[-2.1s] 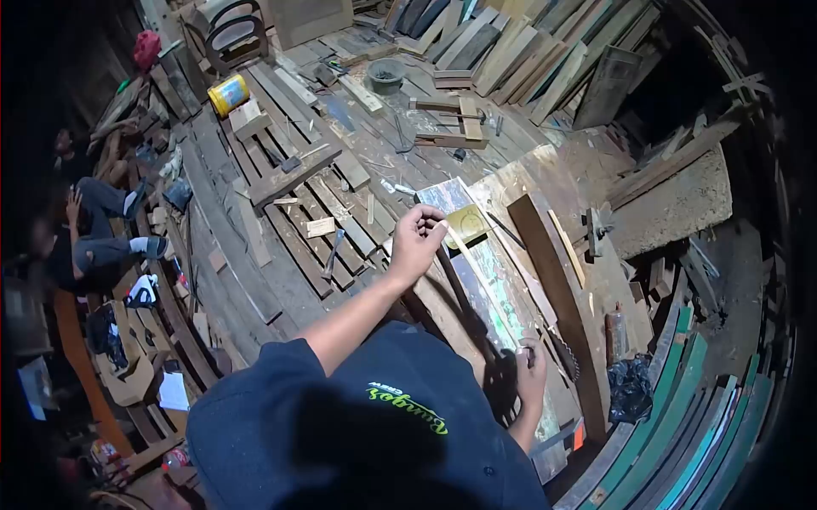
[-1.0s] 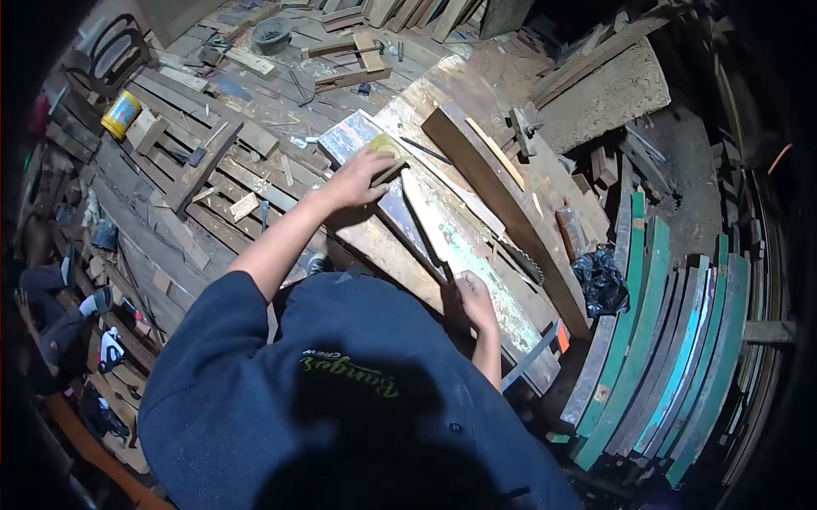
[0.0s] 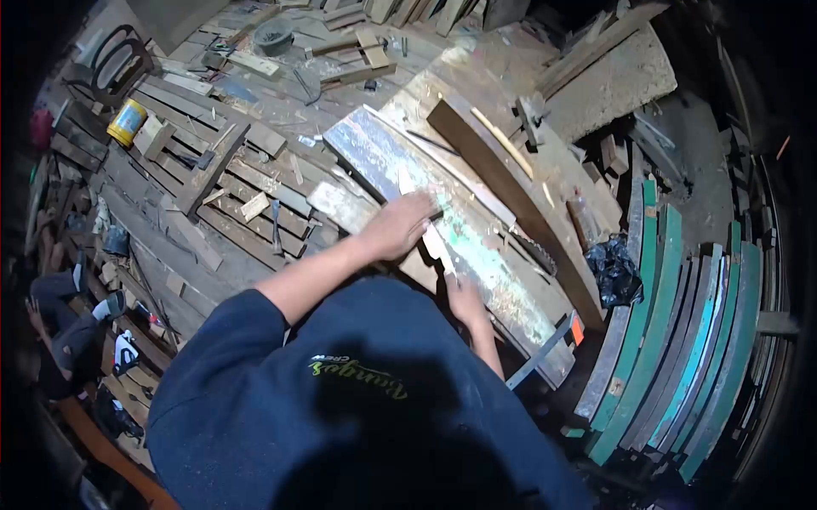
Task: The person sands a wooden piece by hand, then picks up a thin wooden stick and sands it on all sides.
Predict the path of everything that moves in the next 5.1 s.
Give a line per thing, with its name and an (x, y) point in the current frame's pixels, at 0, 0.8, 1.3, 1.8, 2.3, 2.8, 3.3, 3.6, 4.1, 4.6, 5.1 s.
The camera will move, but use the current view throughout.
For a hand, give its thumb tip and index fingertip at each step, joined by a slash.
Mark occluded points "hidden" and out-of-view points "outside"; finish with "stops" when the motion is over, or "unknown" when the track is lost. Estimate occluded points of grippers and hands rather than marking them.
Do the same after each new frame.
yellowish sandpaper pad: (420, 208) (431, 216) (409, 171) (414, 173) (433, 206) (440, 231) (437, 237) (423, 192) (440, 223) (437, 234) (435, 227)
left hand: (424, 220)/(433, 200) (419, 233)/(442, 215) (408, 195)/(423, 175) (415, 195)/(428, 176) (421, 229)/(443, 208) (426, 244)/(448, 225) (420, 249)/(447, 234) (412, 215)/(432, 192) (424, 241)/(447, 220) (419, 247)/(447, 230) (418, 244)/(445, 223)

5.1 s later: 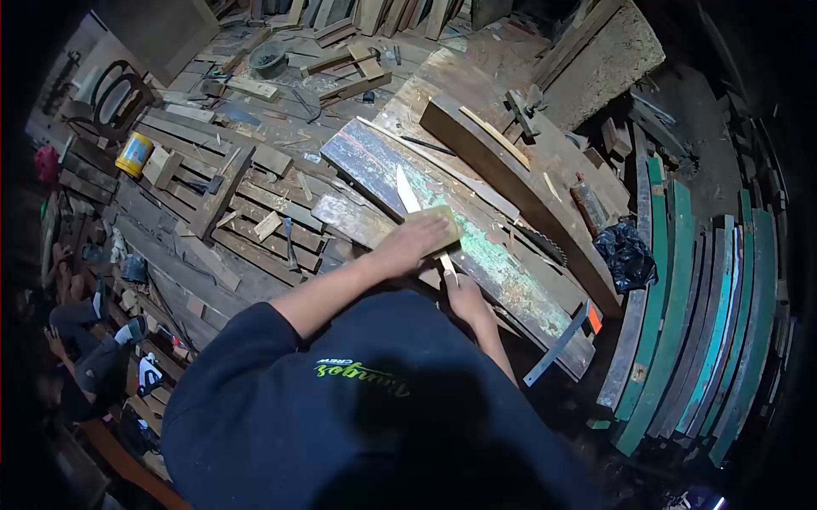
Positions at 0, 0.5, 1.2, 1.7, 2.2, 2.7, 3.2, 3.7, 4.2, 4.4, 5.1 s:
pale knife-shaped wooden piece: (421, 222) (426, 234) (423, 221) (424, 218) (424, 219) (423, 220) (428, 223) (443, 236) (441, 232) (443, 233) (454, 229)
yellowish sandpaper pad: (435, 227) (424, 200) (440, 224) (444, 231) (445, 236) (441, 232) (450, 236) (418, 172) (486, 260) (485, 263) (459, 266)
left hand: (421, 245)/(445, 222) (414, 222)/(431, 200) (428, 243)/(447, 221) (428, 246)/(450, 224) (427, 250)/(455, 229) (429, 248)/(451, 230) (433, 250)/(460, 232) (420, 185)/(418, 177) (483, 282)/(505, 260) (475, 288)/(501, 267) (456, 278)/(463, 256)
right hand: (449, 270)/(448, 281) (446, 272)/(448, 282) (452, 269)/(451, 278) (460, 267)/(463, 275) (459, 268)/(465, 275) (457, 270)/(462, 279) (458, 269)/(464, 278) (466, 275)/(473, 264) (471, 285)/(461, 273) (472, 288)/(462, 282) (480, 276)/(471, 266)

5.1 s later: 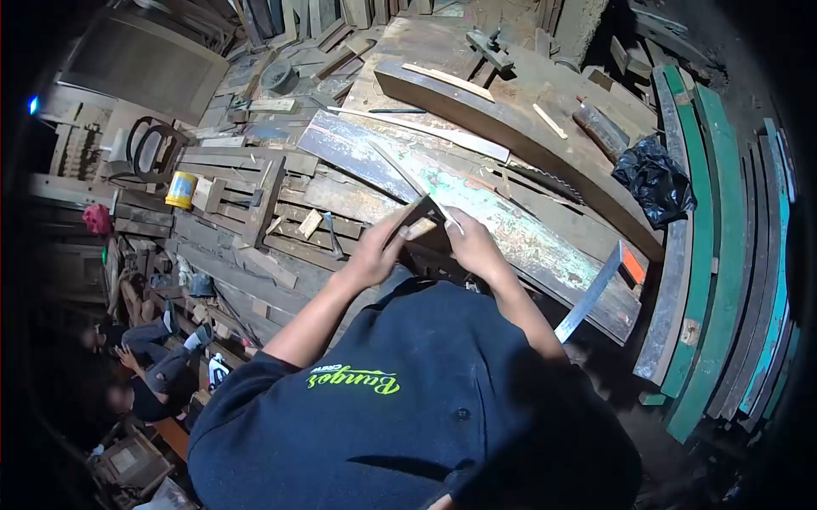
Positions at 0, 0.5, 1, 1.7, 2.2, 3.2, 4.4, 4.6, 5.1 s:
pale knife-shaped wooden piece: (412, 182) (415, 173) (418, 168) (423, 167) (430, 179) (386, 168) (387, 149) (386, 164) (395, 173)
yellowish sandpaper pad: (411, 217) (416, 170) (425, 176) (438, 182) (434, 178) (313, 130) (286, 144) (281, 150) (278, 140)
left hand: (409, 229)/(415, 205) (422, 186)/(428, 157) (420, 195)/(437, 165) (438, 208)/(455, 184) (426, 204)/(443, 177) (315, 139)/(318, 131) (283, 152)/(293, 149) (278, 159)/(288, 154) (275, 148)/(286, 143)
right hand: (451, 225)/(444, 217) (450, 213)/(450, 197) (451, 216)/(452, 200) (457, 219)/(461, 216) (464, 233)/(465, 213) (427, 222)/(415, 218) (392, 219)/(399, 220) (397, 225)/(404, 228) (394, 234)/(400, 234)

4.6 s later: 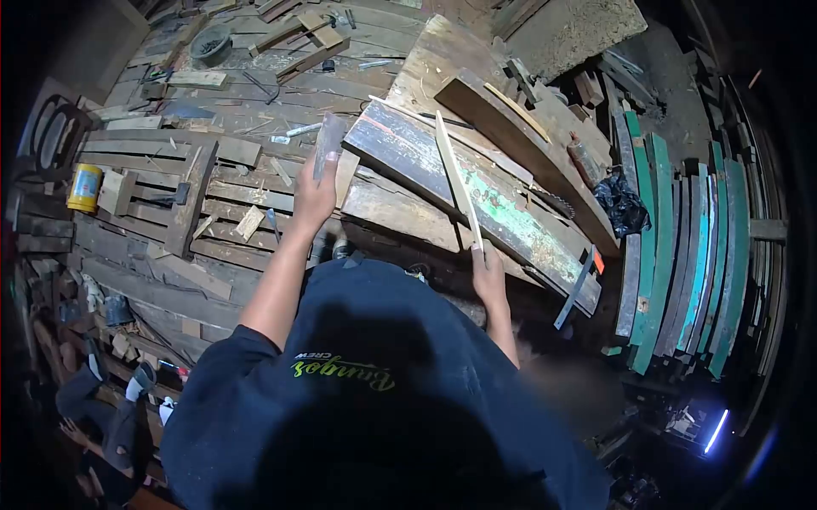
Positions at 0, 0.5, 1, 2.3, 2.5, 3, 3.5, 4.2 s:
pale knife-shaped wooden piece: (456, 181) (457, 189) (446, 189) (423, 185) (426, 194) (432, 201) (435, 198) (425, 199)
yellowish sandpaper pad: (329, 143) (336, 129) (323, 140) (436, 191) (437, 164) (439, 173) (436, 184) (414, 144)
left hand: (331, 155)/(332, 148) (339, 140)/(340, 134) (327, 149)/(331, 146) (443, 211)/(457, 190) (435, 181)/(443, 164) (443, 194)/(455, 175) (428, 202)/(450, 185) (410, 162)/(425, 139)
right hand: (477, 246)/(474, 247) (461, 252)/(459, 250) (456, 246)/(457, 234) (435, 238)/(436, 235) (436, 240)/(438, 237) (450, 256)/(448, 254) (457, 254)/(456, 252) (445, 251)/(445, 256)

